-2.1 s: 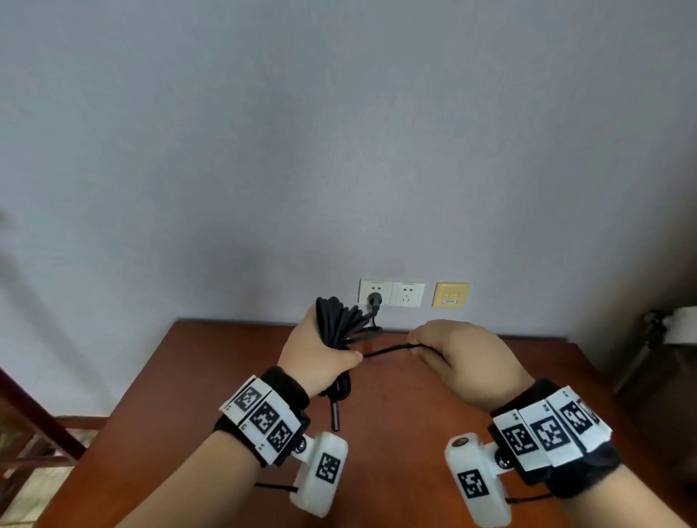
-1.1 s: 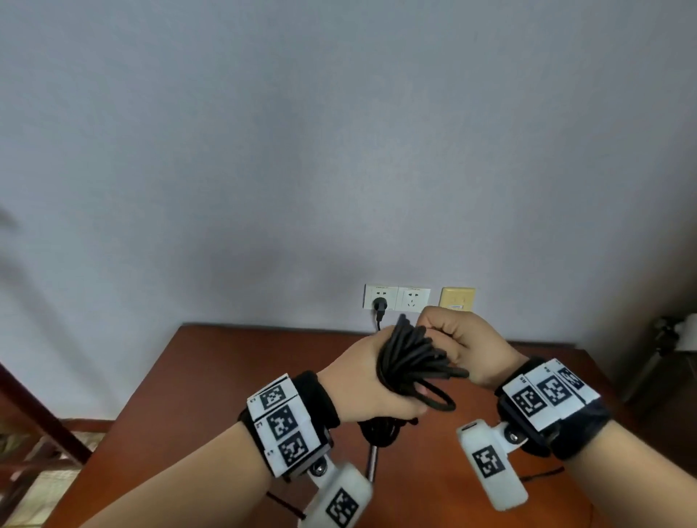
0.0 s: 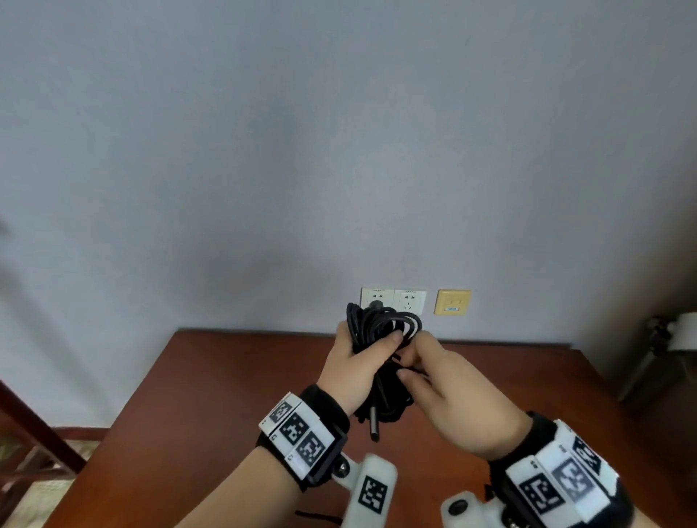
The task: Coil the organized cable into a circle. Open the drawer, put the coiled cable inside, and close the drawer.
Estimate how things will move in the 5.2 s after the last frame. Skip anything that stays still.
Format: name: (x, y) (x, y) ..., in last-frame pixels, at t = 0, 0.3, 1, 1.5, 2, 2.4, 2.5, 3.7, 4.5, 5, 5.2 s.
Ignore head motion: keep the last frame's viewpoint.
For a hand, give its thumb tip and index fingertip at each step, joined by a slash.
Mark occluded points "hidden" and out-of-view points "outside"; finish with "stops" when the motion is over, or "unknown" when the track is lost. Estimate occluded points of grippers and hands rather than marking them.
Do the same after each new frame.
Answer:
black coiled cable: (381, 361) (377, 356) (382, 358) (381, 370) (368, 360) (387, 382) (387, 385) (366, 353) (347, 396) outside outside
left hand: (402, 334)/(381, 322) (392, 323)/(379, 315) (379, 331)/(388, 326) (384, 352)/(392, 332) (372, 342)/(383, 329) (395, 363)/(393, 332) (386, 374)/(388, 339) (381, 393)/(368, 333) (356, 438)/(346, 380) outside outside
right hand: (399, 370)/(401, 368) (404, 359)/(396, 370) (396, 344)/(408, 360) (383, 355)/(387, 362) (383, 360)/(397, 347) (384, 349)/(370, 340) (380, 349)/(372, 338) (368, 369)/(381, 311) (333, 419)/(349, 371) outside/(323, 521) outside

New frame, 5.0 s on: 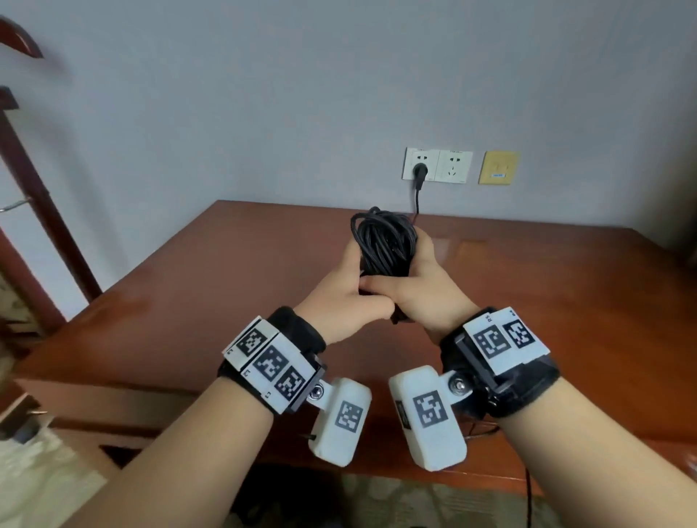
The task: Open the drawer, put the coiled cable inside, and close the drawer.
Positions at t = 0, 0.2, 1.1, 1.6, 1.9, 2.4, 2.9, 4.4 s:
black coiled cable: (386, 257) (377, 297) (294, 375) (298, 394) (304, 398) (315, 415) (297, 466) (297, 424)
wooden desk drawer: (292, 444) (292, 444) (241, 447) (224, 472) (206, 508) outside outside (276, 468)
left hand: (386, 307)/(389, 241) (343, 324)/(374, 282) (242, 420)/(227, 426) (232, 461)/(221, 469) (234, 469)/(225, 453) outside outside (297, 460)/(280, 365)
right hand: (361, 284)/(393, 230) (346, 325)/(376, 269) (262, 413)/(290, 344) (259, 433)/(289, 362) (261, 450)/(296, 378) (309, 473)/(302, 413) (296, 485)/(288, 429) (321, 461)/(348, 371)

